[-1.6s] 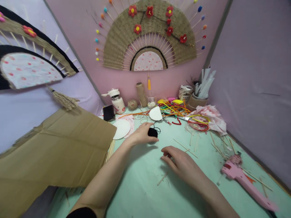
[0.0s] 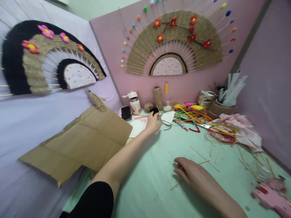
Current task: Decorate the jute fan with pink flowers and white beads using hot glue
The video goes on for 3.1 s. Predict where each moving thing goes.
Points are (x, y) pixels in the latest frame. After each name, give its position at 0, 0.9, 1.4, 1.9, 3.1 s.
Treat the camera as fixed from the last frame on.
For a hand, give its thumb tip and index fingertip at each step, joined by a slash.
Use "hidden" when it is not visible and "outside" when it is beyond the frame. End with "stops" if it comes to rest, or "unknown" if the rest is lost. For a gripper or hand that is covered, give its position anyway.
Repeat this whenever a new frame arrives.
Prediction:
black yarn ball: (155, 111) (151, 117) (151, 117) (151, 117) hidden
brown cardboard sheet: (84, 142) (91, 142) (93, 151) (140, 182) (176, 138)
left hand: (161, 122)/(158, 113) (105, 165)/(105, 167) (100, 185)/(104, 185) (113, 208)/(120, 196) (145, 187)/(146, 165)
right hand: (177, 168)/(174, 164) (178, 152)/(177, 153) (176, 153)/(176, 148) unknown

